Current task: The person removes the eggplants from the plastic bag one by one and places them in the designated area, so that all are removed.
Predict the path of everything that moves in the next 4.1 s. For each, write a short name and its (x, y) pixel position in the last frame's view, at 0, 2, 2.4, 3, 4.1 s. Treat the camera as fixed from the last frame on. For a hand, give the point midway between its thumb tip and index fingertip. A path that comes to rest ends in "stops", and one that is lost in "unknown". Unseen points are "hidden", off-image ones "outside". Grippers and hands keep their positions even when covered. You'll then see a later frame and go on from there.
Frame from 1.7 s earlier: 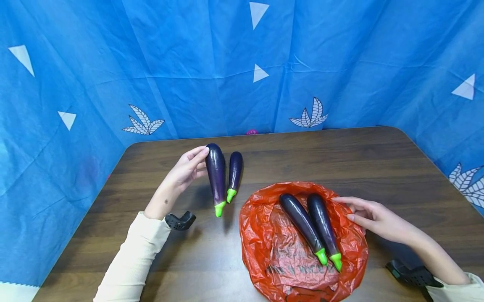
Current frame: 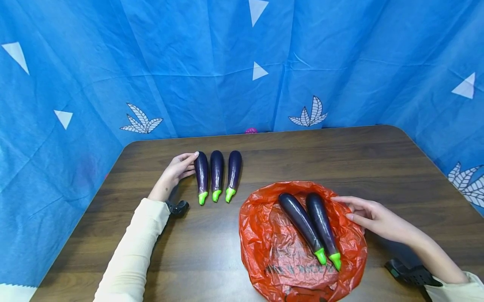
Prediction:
left hand: (195, 155) (191, 156) (188, 151) (245, 152) (292, 203)

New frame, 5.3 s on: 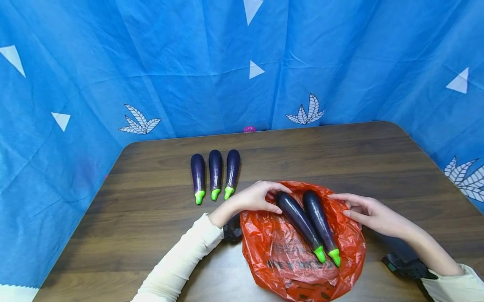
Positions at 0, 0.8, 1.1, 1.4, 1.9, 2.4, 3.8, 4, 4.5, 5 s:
purple eggplant with green stem: (299, 221) (299, 219) (297, 216) (294, 211) (289, 204) (285, 200) (251, 183) (243, 180) (214, 170) (196, 168)
left hand: (287, 204) (285, 200) (285, 197) (284, 193) (282, 185) (279, 177) (243, 156) (234, 151) (203, 141) (184, 142)

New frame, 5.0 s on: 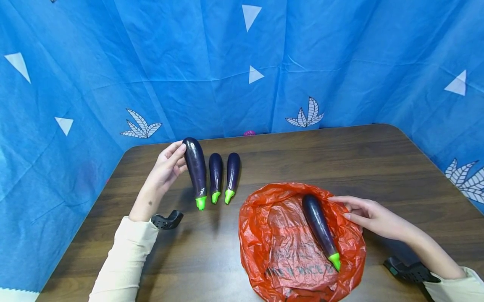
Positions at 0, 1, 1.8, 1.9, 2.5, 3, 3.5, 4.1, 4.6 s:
purple eggplant with green stem: (196, 170) (183, 176) (184, 180) stops
left hand: (184, 145) (173, 157) (176, 161) stops

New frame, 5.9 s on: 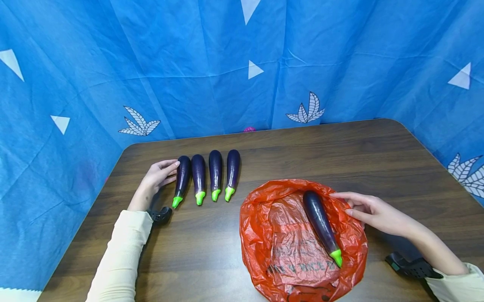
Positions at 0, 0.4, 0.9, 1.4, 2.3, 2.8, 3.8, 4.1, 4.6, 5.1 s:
left hand: (175, 162) (174, 163) (170, 163) (166, 164) (175, 148) (230, 155) (301, 200) (301, 201) (311, 200) (317, 201)

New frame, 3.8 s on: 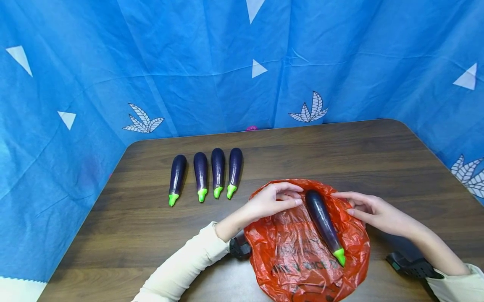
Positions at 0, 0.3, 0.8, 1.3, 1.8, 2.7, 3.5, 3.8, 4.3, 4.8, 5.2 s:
purple eggplant with green stem: (324, 224) (324, 224) (325, 224) (328, 228) (331, 230) (329, 225) (317, 216) (310, 209) (300, 199) (290, 190) (280, 185)
left hand: (302, 198) (303, 199) (312, 199) (319, 200) (321, 202) (319, 201) (309, 194) (304, 188) (296, 179) (285, 171) (274, 164)

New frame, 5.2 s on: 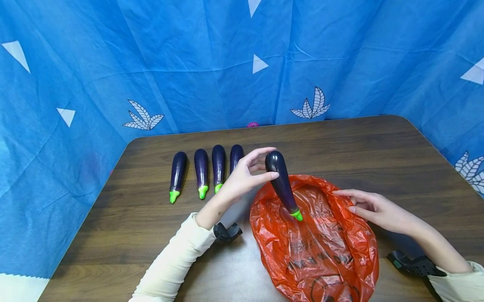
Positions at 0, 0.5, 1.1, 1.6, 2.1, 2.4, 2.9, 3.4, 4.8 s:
purple eggplant with green stem: (281, 183) (262, 176) (234, 170) (211, 167) (189, 164) (172, 165) (158, 169) (162, 173) (166, 176)
left hand: (276, 162) (254, 156) (222, 149) (197, 146) (173, 146) (158, 148) (148, 152) (155, 157) (156, 160)

